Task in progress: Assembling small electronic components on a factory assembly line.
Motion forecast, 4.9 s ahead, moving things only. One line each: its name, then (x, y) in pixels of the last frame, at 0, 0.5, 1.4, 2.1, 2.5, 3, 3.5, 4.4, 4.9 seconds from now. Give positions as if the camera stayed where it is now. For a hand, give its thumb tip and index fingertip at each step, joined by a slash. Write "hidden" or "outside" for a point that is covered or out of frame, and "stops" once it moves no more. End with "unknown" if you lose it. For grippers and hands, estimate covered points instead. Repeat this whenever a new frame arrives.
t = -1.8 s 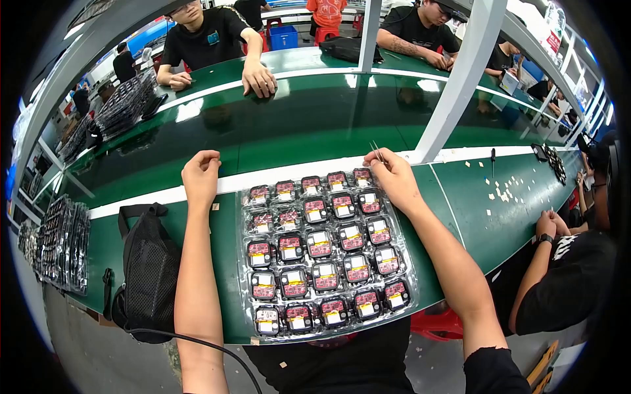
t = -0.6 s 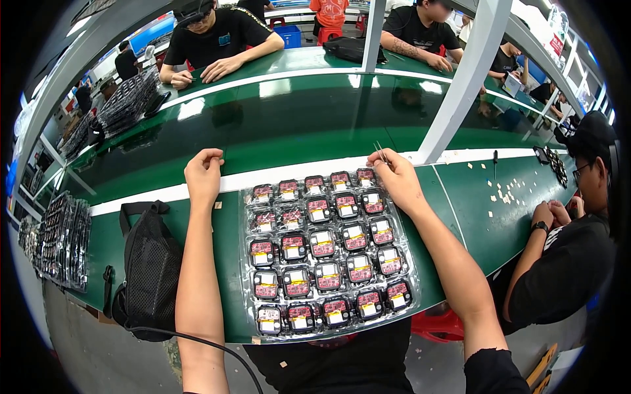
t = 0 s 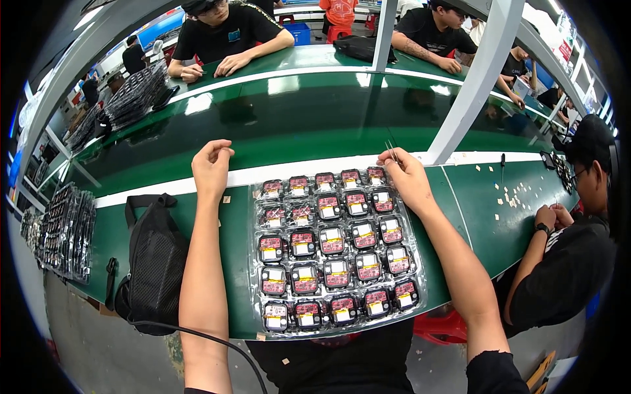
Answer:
metal tweezers: (391, 152) (392, 150) (392, 152) (392, 149) (428, 183) (447, 223) (470, 219) (407, 372) (374, 354)
black watch case with red circuit board: hidden hidden hidden hidden hidden hidden (484, 210) (373, 350) (339, 358)
left hand: (223, 147)/(228, 143) (222, 147)/(228, 139) (225, 149)/(230, 144) (226, 148)/(230, 144) (221, 141)/(224, 136) (325, 276)/(335, 275) outside (372, 389)/(352, 332) (348, 378)/(328, 338)
right hand: (387, 160)/(381, 159) (387, 159)/(381, 159) (387, 158)/(382, 158) (389, 152)/(385, 151) (425, 182)/(422, 177) (448, 228)/(455, 214) (465, 221)/(483, 211) (371, 368)/(391, 345) (350, 378)/(370, 344)

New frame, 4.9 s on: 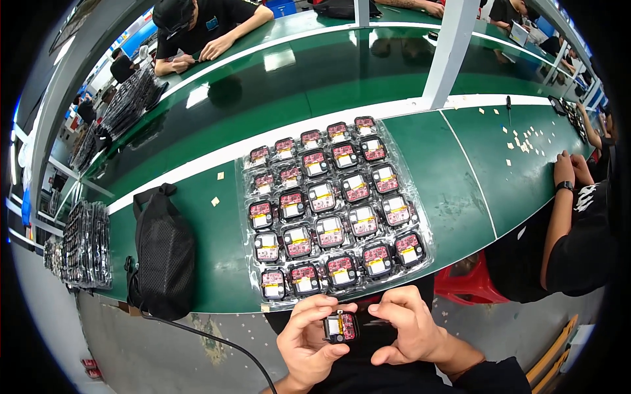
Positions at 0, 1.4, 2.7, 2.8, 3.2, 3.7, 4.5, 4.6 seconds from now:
metal tweezers: (379, 322) (359, 314) (410, 288) (446, 248) (444, 212) (440, 214) (444, 188) (455, 185)
black watch case with red circuit board: (340, 327) (346, 324) (319, 328) (302, 321) (282, 180) (287, 168) hidden hidden
left hand: (350, 350)/(327, 306) (355, 347)/(336, 305) (337, 354)/(306, 314) (323, 348)/(285, 303) (294, 195)/(279, 186) (289, 182)/(291, 170) (282, 190)/(283, 175) (286, 205)/(287, 185)
right hand: (355, 350)/(372, 311) (365, 317)/(371, 308) (406, 287)/(415, 279) (440, 247)/(448, 241) (444, 219)/(445, 211) (440, 218)/(441, 210) (447, 196)/(448, 181) (458, 193)/(457, 178)

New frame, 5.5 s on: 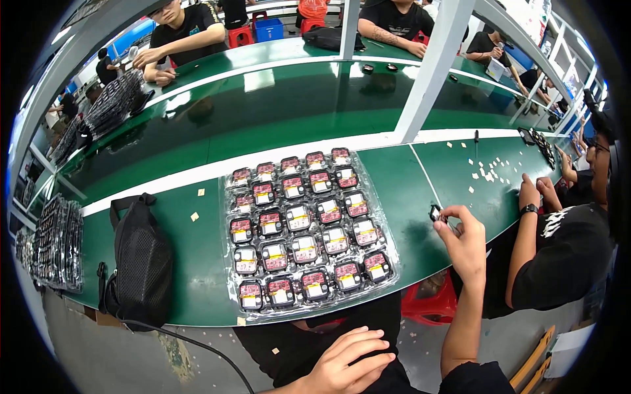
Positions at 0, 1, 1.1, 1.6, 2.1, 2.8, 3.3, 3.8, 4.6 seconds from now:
metal tweezers: (451, 226) (344, 325) (342, 327) (330, 334) (333, 336) (364, 319) (408, 232) (406, 230) (402, 226)
black watch case with red circuit board: (437, 214) (317, 346) (316, 345) (318, 345) (320, 345) (284, 342) (231, 206) (239, 197) hidden
left hand: (382, 361)/(390, 355) (324, 369)/(303, 327) (322, 369)/(302, 327) (317, 364)/(301, 326) (323, 367)/(307, 328) (299, 371)/(262, 327) (238, 216)/(222, 192) (241, 209)/(235, 199) (246, 198)/(236, 200)
right hand: (437, 229)/(447, 220) (342, 343)/(338, 308) (345, 340)/(337, 306) (348, 335)/(342, 327) (342, 339)/(344, 329) (365, 318)/(368, 311) (407, 237)/(410, 231) (405, 234)/(408, 228) (401, 230)/(404, 222)

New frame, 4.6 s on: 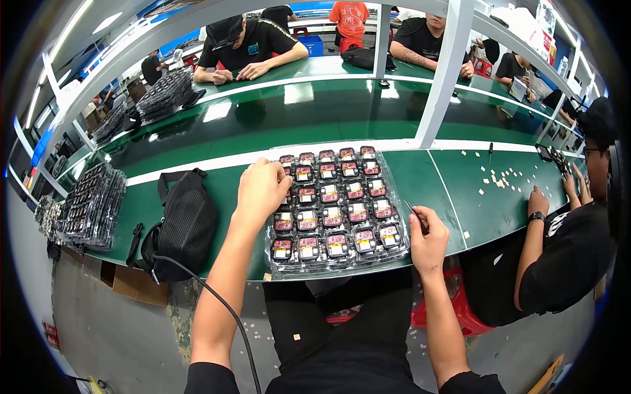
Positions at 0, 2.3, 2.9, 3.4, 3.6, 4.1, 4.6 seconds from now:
metal tweezers: (413, 213) (414, 223) (411, 226) (412, 226) (412, 227) (420, 221) (415, 226)
left hand: (287, 180)/(278, 181) (255, 221)/(258, 211) (250, 223)/(255, 213) unknown
right hand: (413, 215)/(416, 210) (412, 228)/(416, 221) (408, 227)/(412, 219) (409, 229)/(413, 220) (410, 229)/(413, 221) (419, 227)/(421, 221) (411, 227)/(414, 220)

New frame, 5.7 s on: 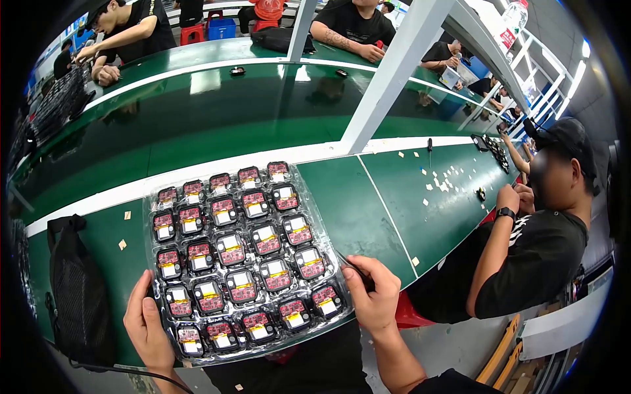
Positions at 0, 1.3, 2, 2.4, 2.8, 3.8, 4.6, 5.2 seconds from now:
metal tweezers: (351, 265) (358, 258) (361, 256) (360, 253) (367, 254) (375, 248) (345, 255) (345, 261)
right hand: (345, 270)/(350, 258) (356, 265)/(358, 253) (360, 263)/(361, 251) (360, 262)/(361, 251) (365, 261)/(365, 250) (375, 256)/(373, 246) (345, 263)/(347, 251) (344, 267)/(346, 255)

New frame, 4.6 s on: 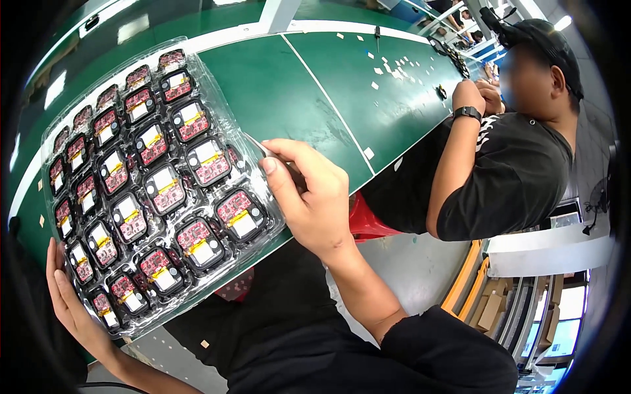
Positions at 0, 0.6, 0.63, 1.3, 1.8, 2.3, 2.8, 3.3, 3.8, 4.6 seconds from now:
metal tweezers: (266, 152) (267, 160) (266, 160) (265, 158) (281, 145) (279, 251) (287, 377) (230, 333) (218, 333) (220, 325)
black watch case with red circuit board: hidden hidden hidden hidden (367, 85) (356, 97) (187, 392) (165, 374) (161, 371) hidden
left hand: (54, 271)/(53, 242) (57, 277)/(58, 249) (57, 277)/(58, 249) (61, 277)/(60, 249) (85, 322)/(59, 295) (228, 360)/(186, 340) outside/(166, 328) (233, 388)/(173, 330) (231, 383)/(167, 332) unknown
right hand: (267, 162)/(269, 145) (267, 169)/(269, 152) (268, 169)/(269, 152) (270, 168)/(270, 151) (289, 153)/(288, 138) (350, 103)/(364, 97) (252, 388)/(249, 354) (227, 339)/(225, 324) (230, 329)/(214, 325) (226, 325)/(222, 318)

